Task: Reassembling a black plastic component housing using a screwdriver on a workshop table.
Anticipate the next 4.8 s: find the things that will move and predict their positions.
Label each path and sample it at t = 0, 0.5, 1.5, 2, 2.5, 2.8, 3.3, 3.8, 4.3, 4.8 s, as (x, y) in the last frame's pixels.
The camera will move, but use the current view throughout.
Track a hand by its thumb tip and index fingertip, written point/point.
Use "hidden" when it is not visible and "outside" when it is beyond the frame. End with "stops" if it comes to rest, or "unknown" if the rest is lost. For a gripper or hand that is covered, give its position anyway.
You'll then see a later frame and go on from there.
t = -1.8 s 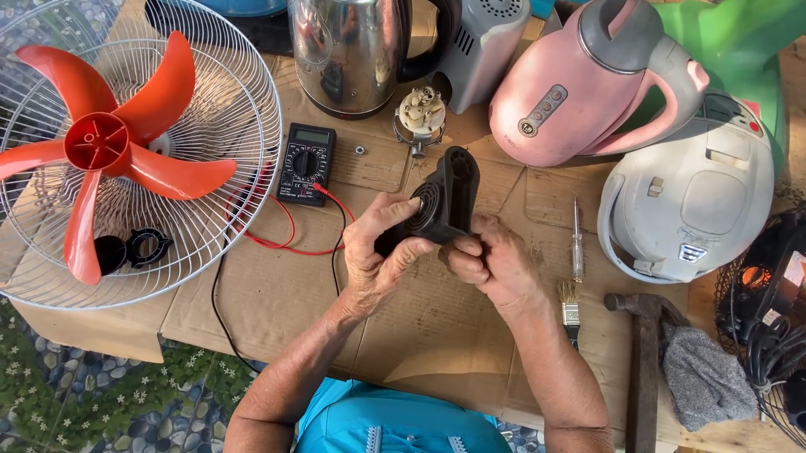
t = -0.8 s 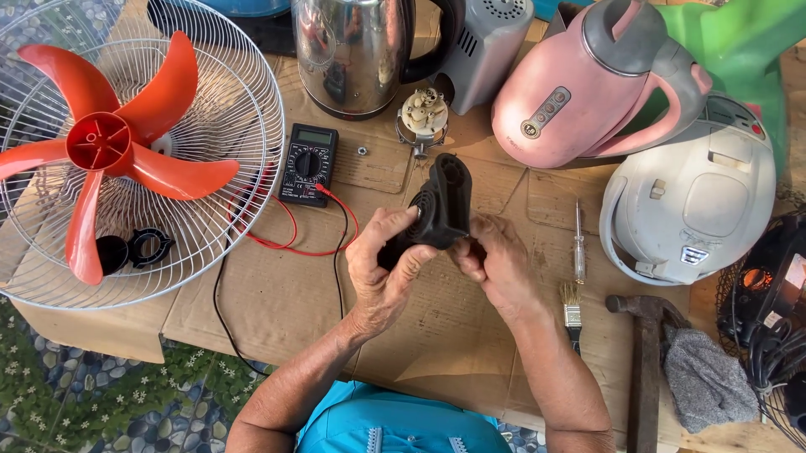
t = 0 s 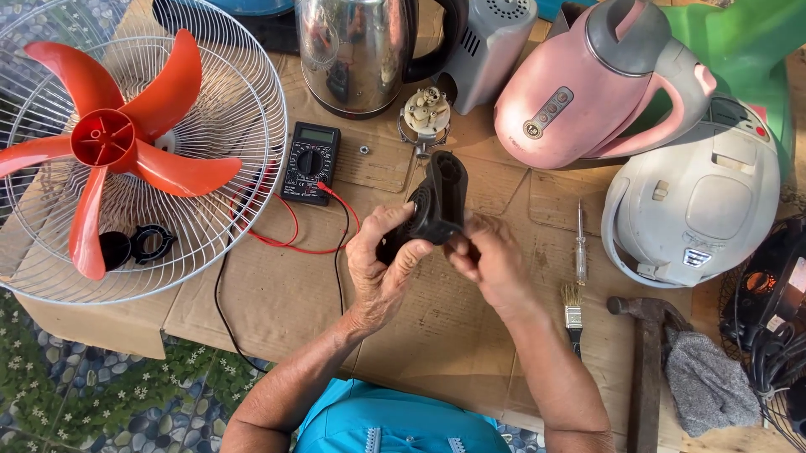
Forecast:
metal bolt: hidden (445, 220) (455, 221) (459, 222) (463, 219) (464, 217) (456, 217) (454, 221) stops
left hand: (432, 242)/(411, 209) (411, 214)/(406, 193) (436, 245)/(414, 207) (430, 225)/(416, 190) (449, 243)/(428, 206) (432, 219)/(422, 187) (422, 216)/(417, 192) (422, 217)/(419, 196) (421, 221)/(410, 192) (430, 245)/(414, 212)
right hand: (468, 213)/(467, 256) (441, 229)/(454, 212) (463, 215)/(466, 244) (454, 230)/(468, 215) (481, 200)/(473, 245) (464, 222)/(477, 211) (472, 212)/(458, 216) (451, 227)/(462, 214) (448, 229)/(449, 219) (468, 217)/(463, 250)

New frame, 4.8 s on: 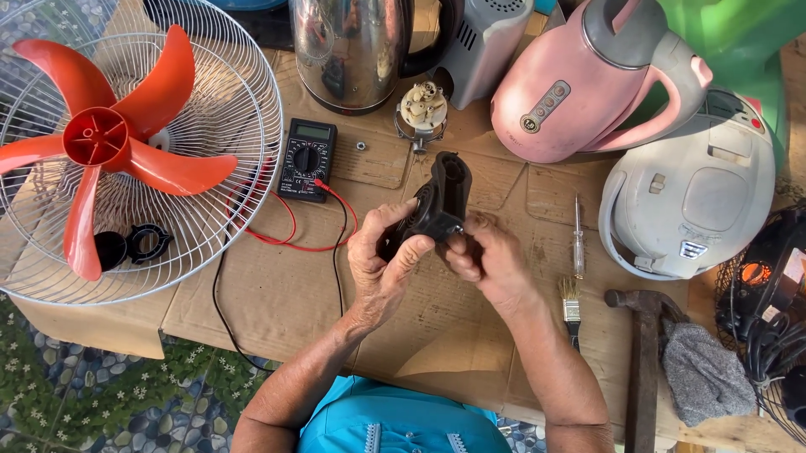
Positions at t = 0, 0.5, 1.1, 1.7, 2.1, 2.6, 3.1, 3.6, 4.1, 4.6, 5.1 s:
black plastic housing: (433, 206) (423, 206) (412, 202) (431, 205) (418, 205) (429, 204) (435, 205) (423, 208) (415, 199) (413, 209) (426, 207)
left hand: (429, 241)/(411, 209) (413, 215)/(409, 193) (408, 219)/(397, 190) (424, 239)/(404, 207) (413, 220)/(402, 193) (422, 235)/(406, 205) (425, 236)/(410, 207) (415, 222)/(406, 195) (412, 224)/(395, 195) (407, 216)/(399, 194) (418, 234)/(404, 207)
right hand: (466, 212)/(461, 246) (442, 224)/(451, 212) (436, 225)/(452, 202) (456, 212)/(448, 245) (445, 222)/(450, 210) (458, 223)/(449, 237) (462, 216)/(452, 241) (438, 228)/(447, 218) (443, 225)/(447, 210) (432, 224)/(439, 212) (459, 212)/(448, 225)

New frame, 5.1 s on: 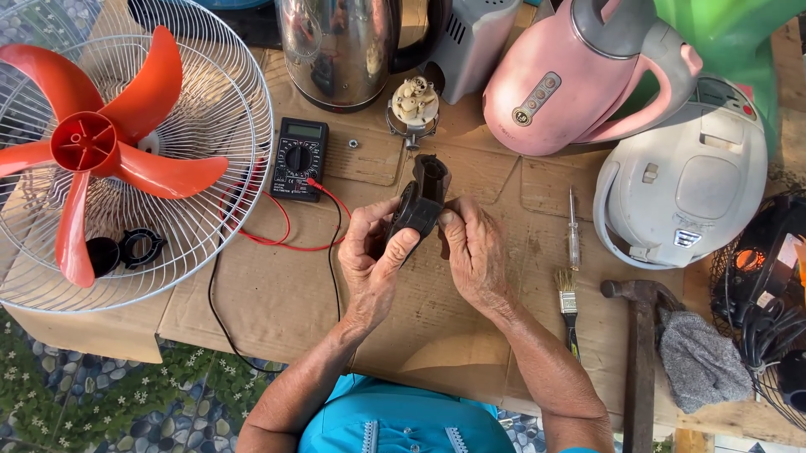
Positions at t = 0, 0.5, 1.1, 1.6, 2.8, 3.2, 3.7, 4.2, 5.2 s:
black plastic housing: (419, 204) (412, 208) (416, 208) (417, 210) (409, 208) (405, 212) (405, 210) (402, 210) (402, 219)
left hand: (412, 231)/(397, 205) (402, 218)/(396, 196) (404, 219)/(402, 200) (407, 219)/(405, 200) (410, 234)/(390, 203) (392, 215)/(390, 201) (404, 234)/(385, 204) (395, 235)/(384, 206) (391, 244)/(380, 209)
right hand: (452, 208)/(442, 222) (431, 225)/(438, 214) (453, 217)/(443, 224) (434, 225)/(442, 213) (434, 212)/(437, 222) (423, 221)/(432, 208) (426, 224)/(437, 230) (426, 220)/(418, 241) (423, 223)/(409, 252)

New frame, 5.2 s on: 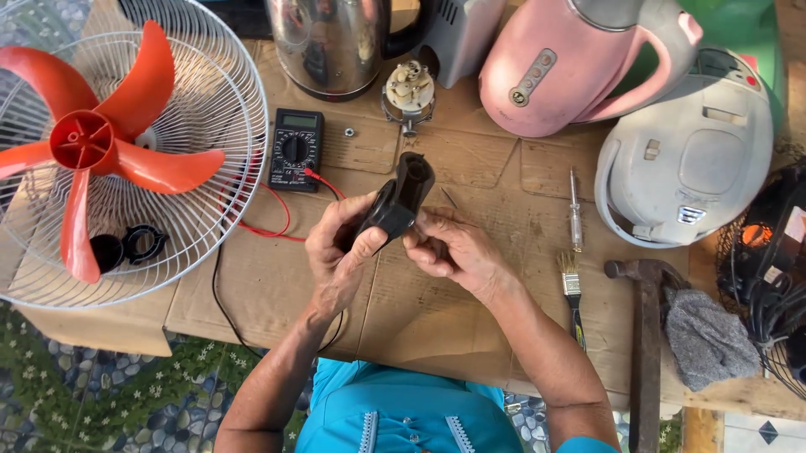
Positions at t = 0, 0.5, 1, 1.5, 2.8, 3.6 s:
black plastic housing: (397, 204) (402, 207) (412, 202) (443, 167) (407, 266) (373, 214)
left hand: (385, 229)/(373, 195) (379, 206)/(390, 197) (390, 202)/(398, 192) (424, 167)/(428, 155) (386, 266)/(395, 248) (351, 212)/(362, 206)
right hand: (418, 207)/(405, 237) (551, 242)/(558, 222) (586, 292)/(585, 288) (487, 265)/(501, 252) (562, 245)/(580, 237) (577, 237)/(589, 236)

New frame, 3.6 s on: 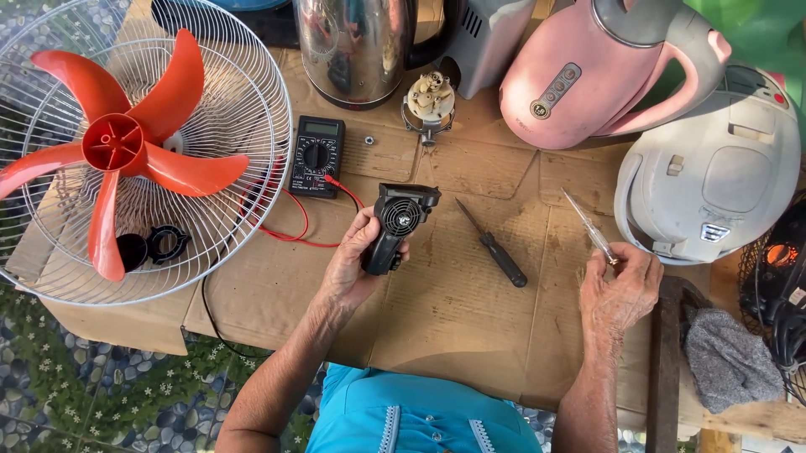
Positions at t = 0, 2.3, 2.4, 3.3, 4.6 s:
clear-handled tester screwdriver: (593, 230) hidden (697, 260) (694, 260) (693, 266)
left hand: (375, 220)/(386, 214) (353, 155)/(364, 139) (367, 151)/(369, 147) (408, 214)/(431, 213) (405, 216)/(433, 203)

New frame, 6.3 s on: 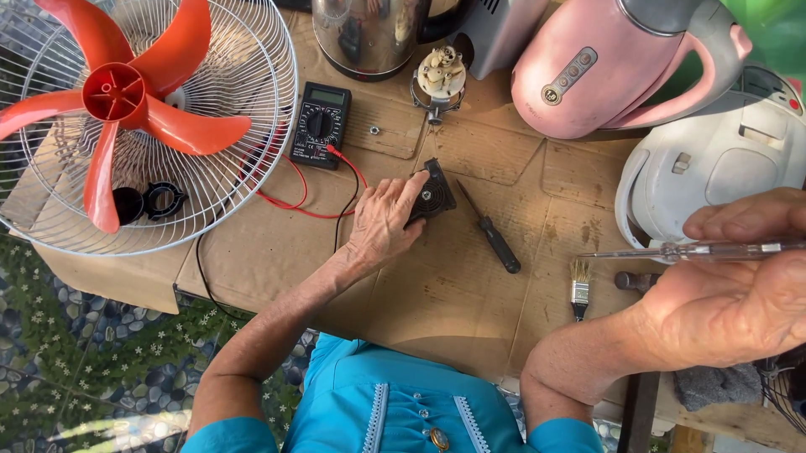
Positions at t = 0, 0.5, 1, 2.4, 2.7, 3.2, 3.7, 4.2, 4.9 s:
black plastic housing: (426, 198) (474, 181) (498, 166) (471, 153) (469, 149) (462, 141) (481, 150) (468, 143) (458, 135)
clear-handled tester screwdriver: (693, 252) (616, 190) (592, 182) (519, 172) (503, 172) (510, 163) (523, 171) (502, 170) (499, 163)
left hand: (417, 222)/(423, 174) (449, 194)/(458, 170) (469, 178)/(478, 158) (450, 177)/(459, 147) (440, 173)/(453, 146) (436, 172)/(450, 143) (453, 186)/(463, 156) (449, 169)/(454, 142) (444, 163)/(442, 134)
right hand: (803, 254)/(756, 234) (653, 187)/(658, 164) (633, 188)/(634, 162) (522, 182)/(533, 165) (509, 191)/(517, 175) (523, 177)/(528, 162) (539, 183)/(537, 171) (503, 193)/(506, 182) (507, 181)/(505, 174)

